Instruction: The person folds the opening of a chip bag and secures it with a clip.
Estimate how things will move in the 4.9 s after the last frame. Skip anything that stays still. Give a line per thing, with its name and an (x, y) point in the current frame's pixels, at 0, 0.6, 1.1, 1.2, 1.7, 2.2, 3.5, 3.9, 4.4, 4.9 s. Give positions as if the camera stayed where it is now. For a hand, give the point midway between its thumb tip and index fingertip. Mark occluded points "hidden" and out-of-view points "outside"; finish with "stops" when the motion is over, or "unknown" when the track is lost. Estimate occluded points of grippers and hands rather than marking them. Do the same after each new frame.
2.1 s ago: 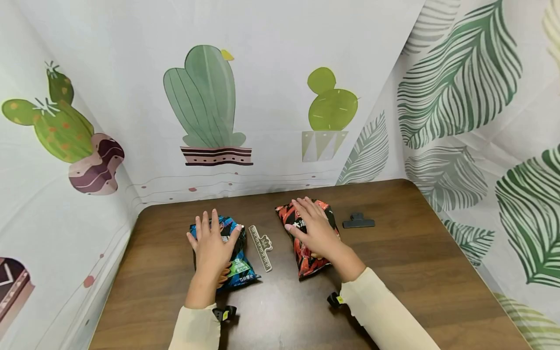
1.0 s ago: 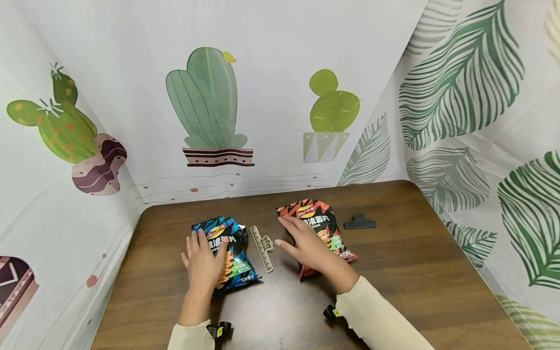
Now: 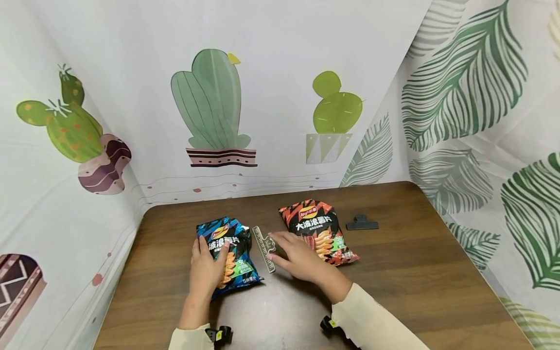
blue chip bag: (229, 256) (229, 256) (230, 255) (230, 255) (231, 256) (232, 256) (234, 256) (236, 255) (241, 254) (244, 257)
right hand: (270, 245) (264, 253) (260, 256) (259, 257) (255, 256) (254, 254) (258, 248) (261, 245) (267, 243) (271, 242)

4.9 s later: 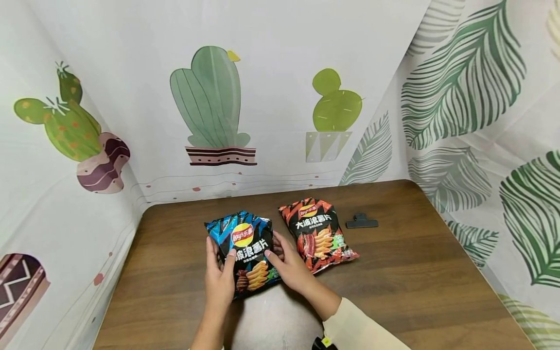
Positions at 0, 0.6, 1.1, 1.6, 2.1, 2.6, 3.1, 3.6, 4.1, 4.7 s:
blue chip bag: (244, 256) (248, 258) (250, 260) (251, 259) stops
left hand: (220, 243) (228, 244) (233, 244) (234, 244) (234, 245) (230, 241) (213, 229) (237, 226) (246, 228) (246, 228)

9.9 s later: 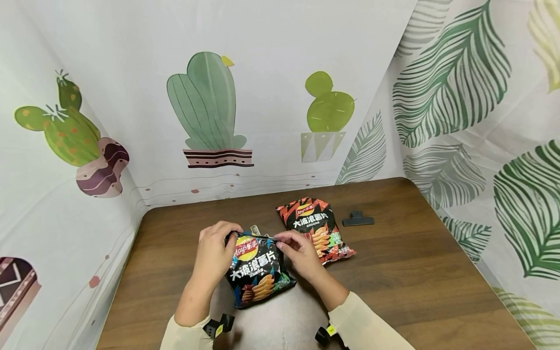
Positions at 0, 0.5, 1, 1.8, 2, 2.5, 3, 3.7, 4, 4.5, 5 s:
blue chip bag: (255, 268) (257, 267) (256, 268) (258, 270) (257, 270) (254, 271) (253, 272) (249, 271) (249, 272) stops
right hand: (278, 242) (280, 245) (281, 243) (278, 249) (278, 249) (278, 251) (279, 251) (277, 254) (275, 254) (276, 246) (276, 243)

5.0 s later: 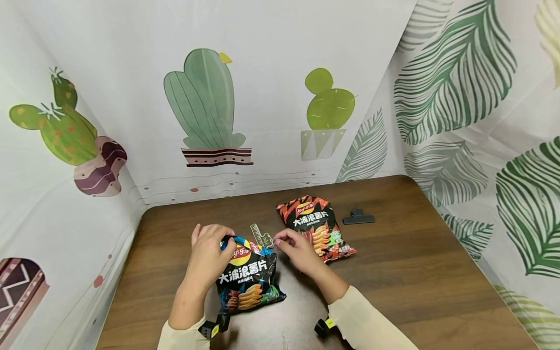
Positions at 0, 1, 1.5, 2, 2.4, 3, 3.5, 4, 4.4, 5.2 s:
long cream bag clip: (262, 241) (262, 241) (261, 242) (261, 243) (262, 244) (264, 250) (268, 257) (267, 258) (270, 251) (271, 243)

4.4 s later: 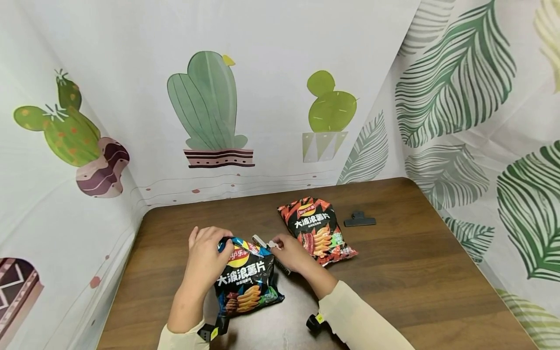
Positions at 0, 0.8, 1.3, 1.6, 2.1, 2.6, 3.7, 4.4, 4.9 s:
long cream bag clip: (272, 252) (273, 243) (270, 241) stops
right hand: (273, 246) (275, 234) (276, 232) (278, 233) (278, 234) (278, 234) stops

